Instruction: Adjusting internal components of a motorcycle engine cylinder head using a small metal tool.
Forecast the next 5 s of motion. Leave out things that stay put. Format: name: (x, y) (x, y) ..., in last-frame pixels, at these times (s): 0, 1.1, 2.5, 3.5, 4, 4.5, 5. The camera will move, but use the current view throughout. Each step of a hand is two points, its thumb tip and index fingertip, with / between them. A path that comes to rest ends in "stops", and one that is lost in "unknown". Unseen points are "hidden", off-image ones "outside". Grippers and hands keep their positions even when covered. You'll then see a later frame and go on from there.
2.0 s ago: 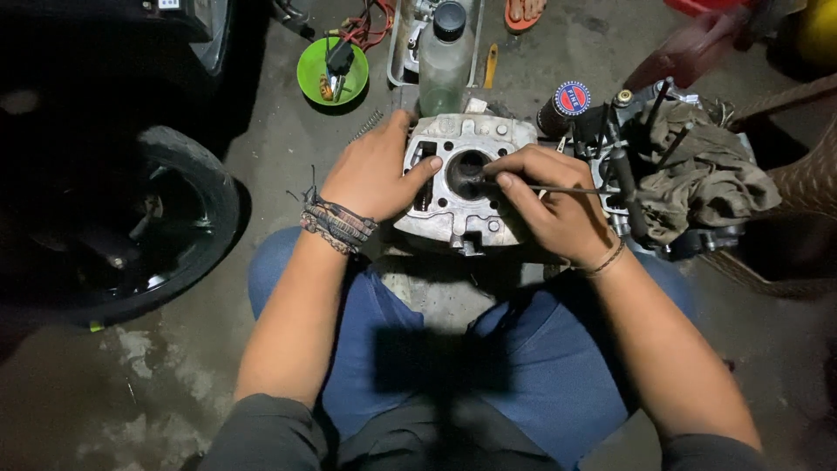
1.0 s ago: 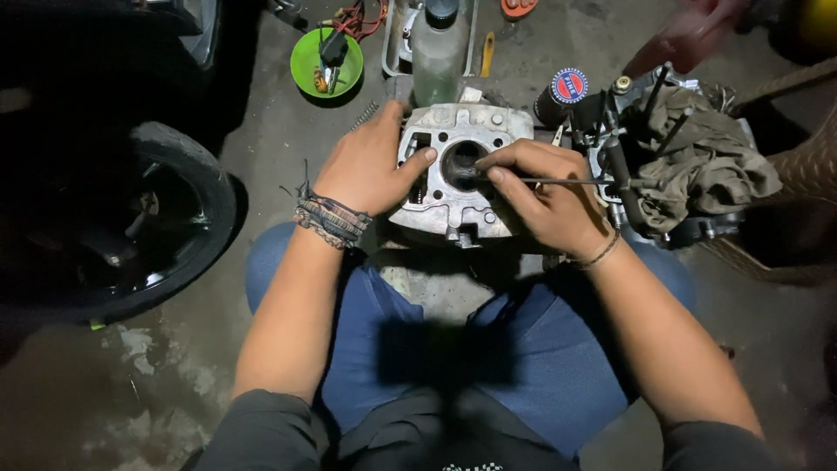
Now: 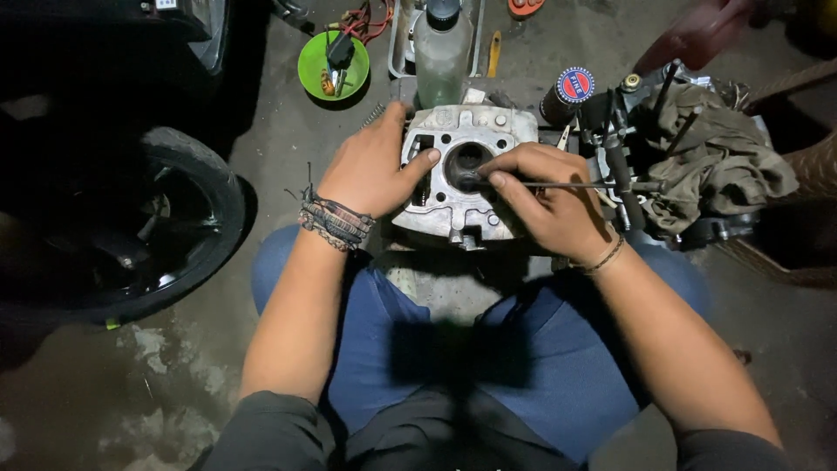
metal T-handle tool: (568, 184) (563, 186) (553, 184) (558, 185) (554, 179) (559, 172) (557, 171)
right hand: (496, 172)/(485, 175) (496, 174)/(488, 177) (494, 177)/(486, 176) (493, 174)/(482, 168) (490, 172)/(481, 169) (501, 162)/(488, 156) (496, 166)/(484, 159)

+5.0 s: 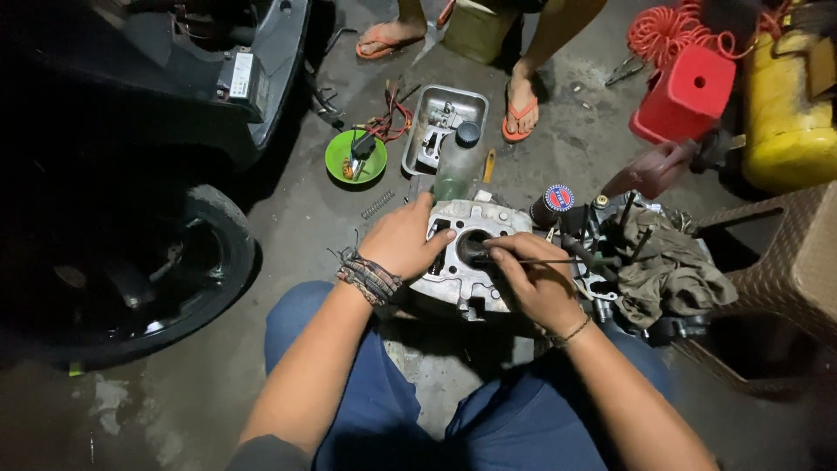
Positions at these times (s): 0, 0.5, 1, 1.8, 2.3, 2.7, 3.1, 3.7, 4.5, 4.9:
metal T-handle tool: (544, 260) (540, 257) (551, 248) (547, 249) (551, 246) (554, 247) (543, 251) (542, 246) (516, 219) (510, 207)
left hand: (449, 235)/(426, 216) (448, 235)/(426, 214) (450, 231)/(427, 209) (450, 231)/(426, 209) (449, 230)/(427, 208) stops
right hand: (495, 252)/(485, 244) (492, 248)/(484, 240) (501, 242)/(495, 235) (494, 244)/(487, 239) (492, 245)/(485, 241) (495, 244)/(490, 240) (491, 247)/(486, 243) (494, 240)/(489, 236) (481, 234)/(476, 220) (482, 227)/(477, 210)

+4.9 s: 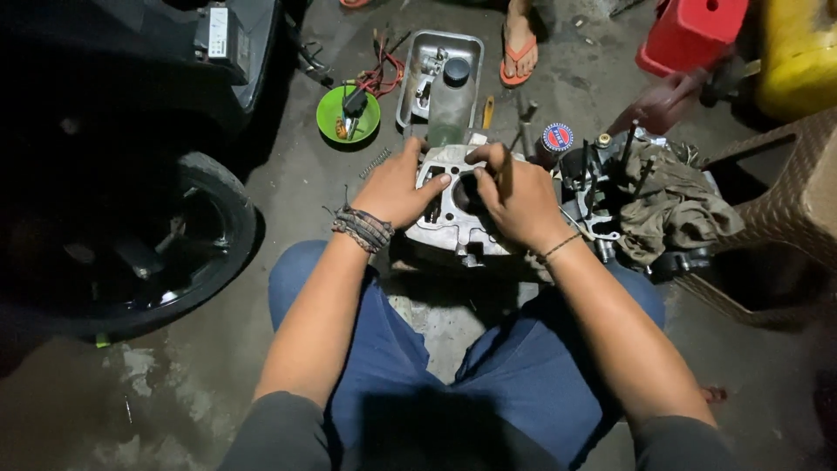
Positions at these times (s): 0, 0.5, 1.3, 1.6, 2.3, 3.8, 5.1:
metal T-handle tool: (507, 153) (511, 152) (535, 172) (544, 170) stops
right hand: (479, 176)/(473, 159) (479, 179)/(478, 152) (489, 182)/(483, 173) (499, 176)/(492, 171) stops

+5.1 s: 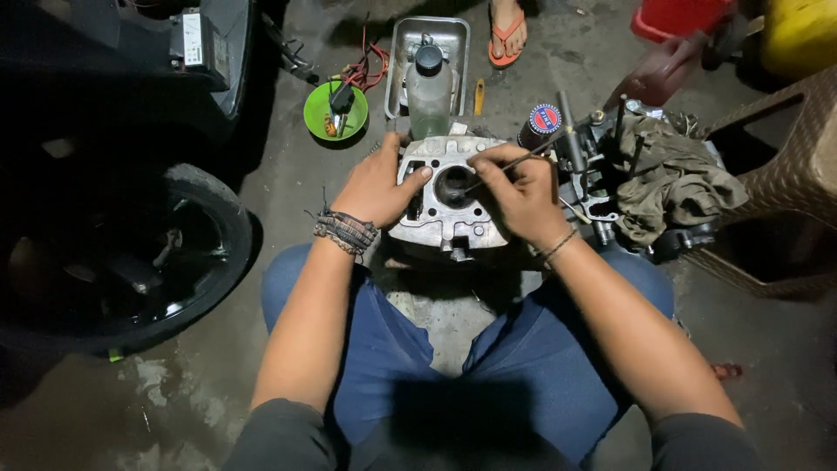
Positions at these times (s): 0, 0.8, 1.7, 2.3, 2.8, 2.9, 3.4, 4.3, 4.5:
right hand: (476, 165)/(471, 165) (473, 168)/(468, 170) (472, 175)/(465, 178) (474, 177)/(470, 180) (472, 178)/(466, 181) (474, 174)/(468, 177) (475, 170)/(468, 173) (480, 167)/(473, 168) (481, 166)/(474, 167)

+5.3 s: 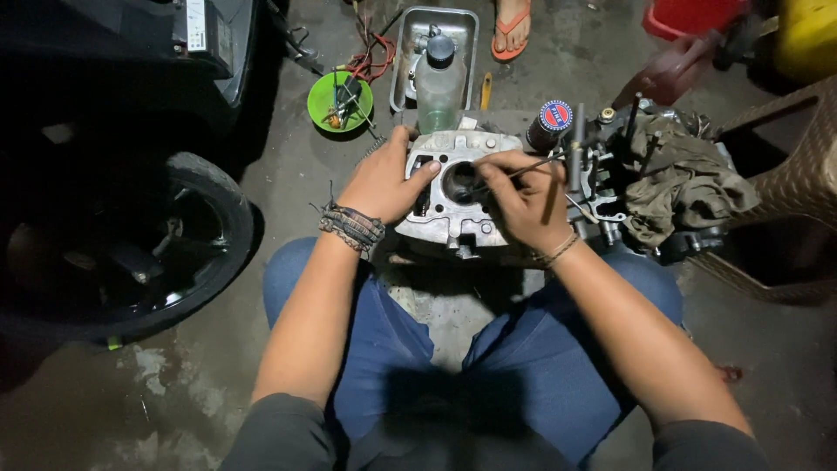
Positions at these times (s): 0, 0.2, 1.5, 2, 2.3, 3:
metal T-handle tool: (534, 165) (535, 165) (511, 178) (523, 153) (503, 156) (489, 148)
right hand: (485, 166)/(477, 166) (484, 166)/(476, 164) (465, 173)/(456, 162) (474, 164)/(465, 150) (464, 169)/(459, 154) (460, 171)/(457, 158)

